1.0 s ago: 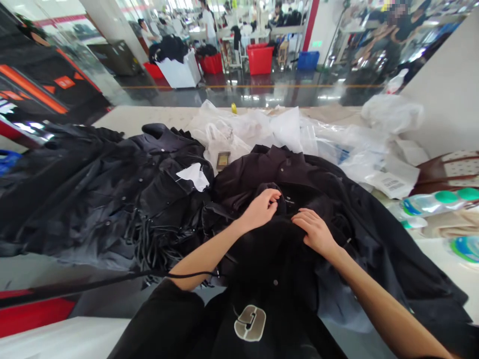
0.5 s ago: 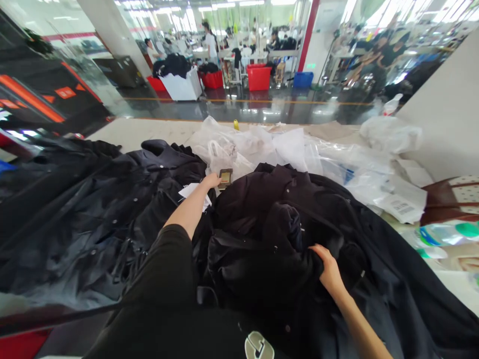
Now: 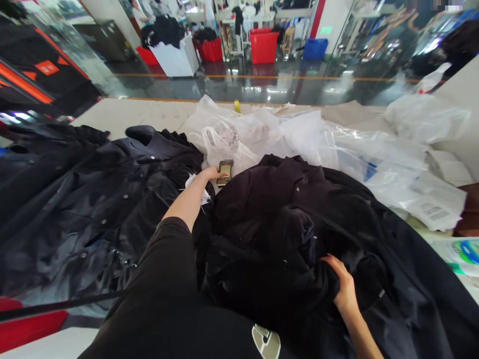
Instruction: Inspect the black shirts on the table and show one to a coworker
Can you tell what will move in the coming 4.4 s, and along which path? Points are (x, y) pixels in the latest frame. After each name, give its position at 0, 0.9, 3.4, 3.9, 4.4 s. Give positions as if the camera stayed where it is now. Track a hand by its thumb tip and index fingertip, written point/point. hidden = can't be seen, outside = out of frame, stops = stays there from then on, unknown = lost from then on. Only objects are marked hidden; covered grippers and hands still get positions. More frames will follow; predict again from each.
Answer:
smartphone: (225, 172) (225, 172) (228, 172) (224, 162) outside
black snap-button shirt jacket: (307, 274) (309, 272) (306, 277) (305, 290) (329, 295)
left hand: (228, 176)/(220, 176) (226, 178)/(218, 178) (235, 165)/(229, 163) (227, 154)/(229, 149) outside
right hand: (325, 272)/(319, 262) (325, 275)/(320, 263) (323, 271)/(318, 261) (346, 306)/(341, 279) outside

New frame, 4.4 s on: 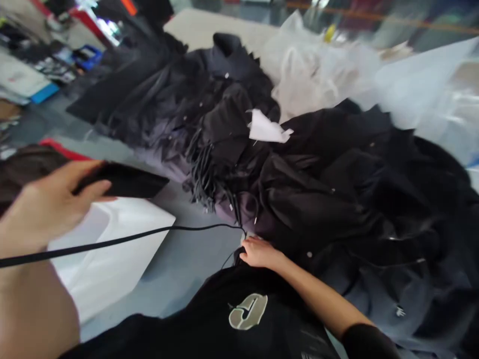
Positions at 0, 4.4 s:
left hand: (103, 206)/(102, 188) (256, 254)/(255, 249)
right hand: (242, 255)/(243, 252) (255, 259)/(253, 264)

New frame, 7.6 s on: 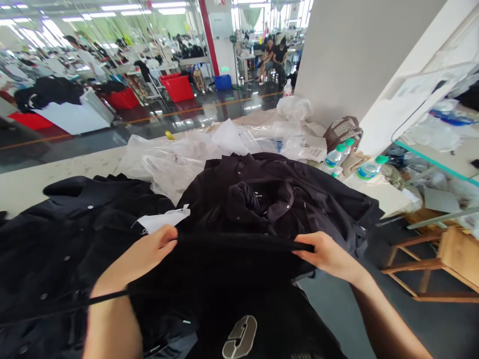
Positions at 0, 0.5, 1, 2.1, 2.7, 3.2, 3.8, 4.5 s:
black snap-button shirt jacket: (269, 219) (280, 221) (267, 238) (266, 240) (281, 228) (298, 262) stops
black drawstring hood: (232, 261) hidden hidden (244, 290) (248, 261) (254, 262) (252, 236) (272, 230)
left hand: (179, 241)/(177, 240) (246, 197)/(243, 196) (232, 221)/(235, 214) (267, 290)/(273, 286) (245, 233)/(245, 232) (241, 229)/(243, 223) (218, 237)/(217, 234) (222, 228)/(221, 218)
right hand: (294, 251)/(299, 258) (271, 246)/(275, 246) (281, 204)/(286, 212) (278, 198)/(276, 203) (290, 197)/(290, 194) (274, 241)/(268, 235) (287, 211)/(293, 216) (317, 187)/(314, 193)

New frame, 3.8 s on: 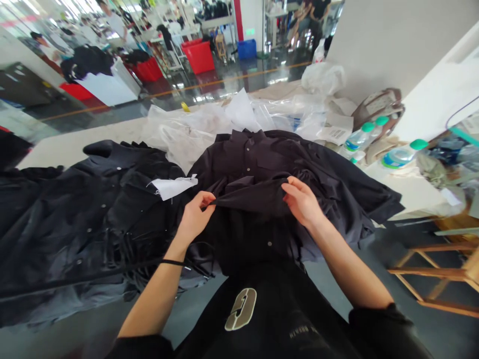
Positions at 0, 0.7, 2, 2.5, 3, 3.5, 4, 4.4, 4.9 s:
black snap-button shirt jacket: (281, 234) (281, 234) (281, 234) (281, 234) (281, 234) (281, 234) (296, 218) (294, 212) (267, 218)
black drawstring hood: (247, 207) (262, 202) (250, 192) (244, 168) (199, 247) (227, 226) (218, 219) (216, 224) (205, 227)
left hand: (215, 204)/(215, 201) (210, 191)/(213, 183) (181, 180)/(181, 179) (135, 149)/(137, 153) (110, 173)/(109, 174) (267, 236)/(277, 222) (254, 208)/(257, 208) (242, 201)/(243, 200) (232, 200)/(238, 201)
right hand: (281, 185)/(288, 192) (316, 161)/(313, 170) (327, 143)/(330, 153) (350, 102)/(344, 114) (293, 248)/(305, 249) (275, 216)/(272, 221) (296, 209)/(293, 208) (295, 188)/(286, 195) (255, 191)/(255, 199)

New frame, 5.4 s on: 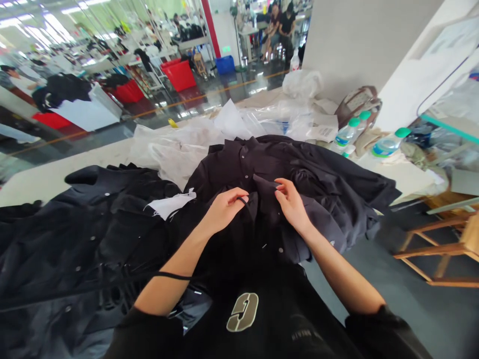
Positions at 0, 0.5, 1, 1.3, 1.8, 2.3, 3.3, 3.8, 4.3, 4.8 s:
black snap-button shirt jacket: (275, 219) (275, 228) (277, 243) stops
black drawstring hood: (217, 234) (211, 238) (219, 225) (218, 229) (194, 210) (224, 216) (115, 147) (14, 141) (128, 199) (208, 258)
left hand: (247, 199)/(250, 200) (249, 199)/(256, 202) (237, 244)/(238, 235) (178, 236)/(182, 232) (170, 161)/(164, 153) (195, 202)/(199, 194) outside outside outside (159, 228)/(170, 225)
right hand: (277, 192)/(275, 184) (254, 203)/(254, 203) (261, 181)/(272, 195) (272, 182)/(274, 191) (252, 203)/(254, 200) (273, 195)/(269, 194) (273, 169)/(271, 166) (223, 252)/(200, 272) (262, 201)/(260, 199) (285, 243)/(279, 236)

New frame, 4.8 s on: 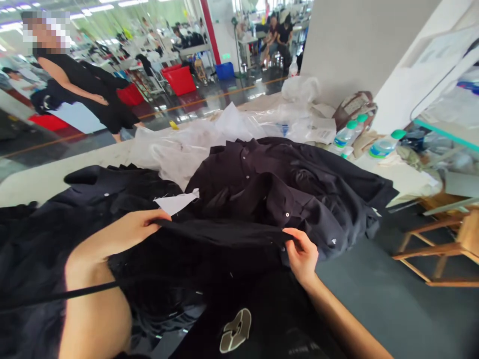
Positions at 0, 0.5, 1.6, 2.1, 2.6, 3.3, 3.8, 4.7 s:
black drawstring hood: (213, 254) (241, 252) (246, 238) (243, 235) (240, 236) (241, 237) (243, 240) (246, 247)
left hand: (163, 225)/(174, 222) (274, 228)/(279, 224) (271, 205)/(274, 205) (270, 204)/(270, 208) (266, 204)/(264, 209) (266, 206)/(266, 208) (267, 209)/(270, 211) (268, 223)/(274, 222)
right hand: (289, 239)/(283, 232) (283, 232)/(281, 225) (289, 195)/(289, 197) (276, 195)/(281, 208) (273, 201)/(272, 208) (273, 211)/(273, 202) (271, 216)/(273, 214) (275, 223)/(271, 228)

